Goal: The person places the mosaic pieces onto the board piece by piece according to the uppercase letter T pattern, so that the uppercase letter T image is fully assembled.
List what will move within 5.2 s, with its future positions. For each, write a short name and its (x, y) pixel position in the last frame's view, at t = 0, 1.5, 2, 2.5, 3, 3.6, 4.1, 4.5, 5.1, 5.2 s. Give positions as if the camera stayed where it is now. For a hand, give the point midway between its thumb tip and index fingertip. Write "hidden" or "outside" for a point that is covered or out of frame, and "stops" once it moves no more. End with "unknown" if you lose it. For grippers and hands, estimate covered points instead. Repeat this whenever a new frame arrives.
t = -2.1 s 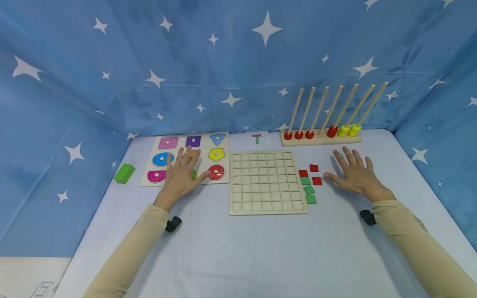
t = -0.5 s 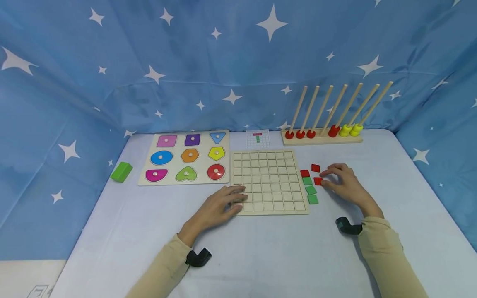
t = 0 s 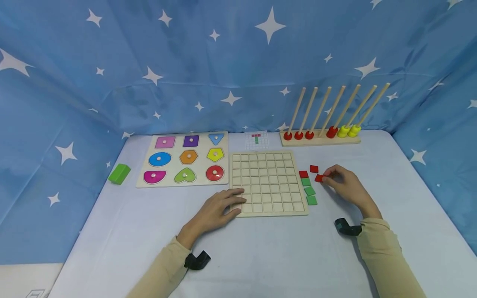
red square mosaic tile: (319, 178) (292, 161) (278, 159) (266, 161) (257, 161) (254, 164) stops
right hand: (328, 177) (299, 159) (285, 157) (272, 158) (263, 159) (259, 162) (261, 159) (278, 156) (304, 159) (309, 160)

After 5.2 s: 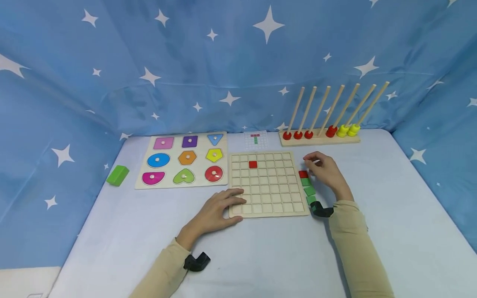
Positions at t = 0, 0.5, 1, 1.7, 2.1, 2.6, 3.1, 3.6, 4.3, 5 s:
red square mosaic tile: (313, 168) (313, 168) (314, 168) (315, 168) (312, 165) (300, 163) (292, 163) (286, 164) (271, 161) (262, 164)
right hand: (309, 160) (319, 168) (319, 169) (322, 166) (319, 162) (307, 159) (299, 160) (291, 160) (277, 158) (268, 160)

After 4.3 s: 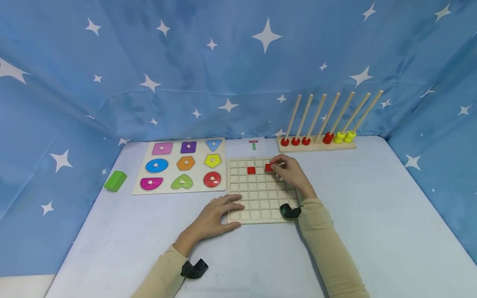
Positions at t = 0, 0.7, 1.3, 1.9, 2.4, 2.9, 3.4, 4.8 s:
red square mosaic tile: (269, 167) (260, 170) stops
red square mosaic tile: (301, 180) (301, 180) (301, 180) (301, 180) (301, 180) (301, 180) (301, 180) (298, 169)
right hand: (275, 164) (266, 166) (265, 167) (273, 164) (293, 163) (306, 173) (308, 179) (305, 165)

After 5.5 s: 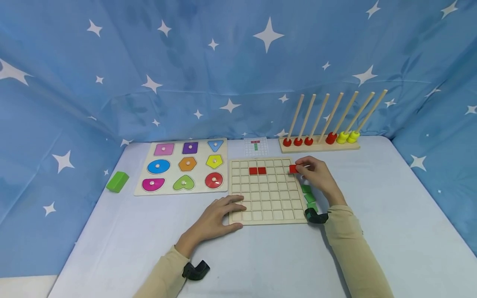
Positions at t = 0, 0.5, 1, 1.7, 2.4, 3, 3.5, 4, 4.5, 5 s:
red square mosaic tile: (294, 169) (285, 167) (275, 168) (271, 170) stops
right hand: (300, 165) (291, 164) (281, 165) (276, 167) (286, 169) (305, 188) (312, 211) (316, 211) (317, 214) (313, 206)

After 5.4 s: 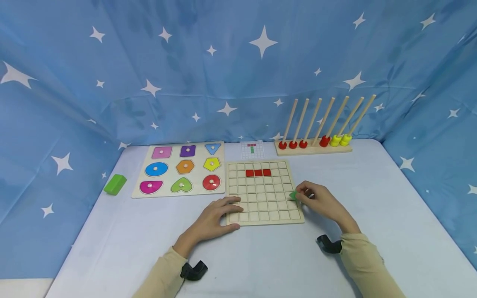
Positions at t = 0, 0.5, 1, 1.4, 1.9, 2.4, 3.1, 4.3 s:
green square mosaic tile: (294, 195) (281, 187) (273, 180) (268, 179) (262, 179) stops
right hand: (299, 196) (286, 185) (280, 179) (273, 177) (268, 177) (267, 178) (266, 179) (282, 180)

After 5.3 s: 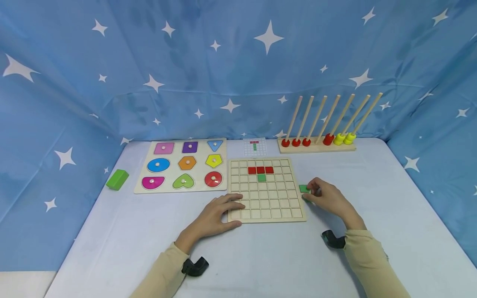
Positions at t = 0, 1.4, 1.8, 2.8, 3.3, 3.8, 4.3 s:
green square mosaic tile: (306, 196) (305, 188) (297, 186) (274, 185) (266, 185) stops
right hand: (310, 193) (312, 185) (303, 183) (279, 182) (272, 182) stops

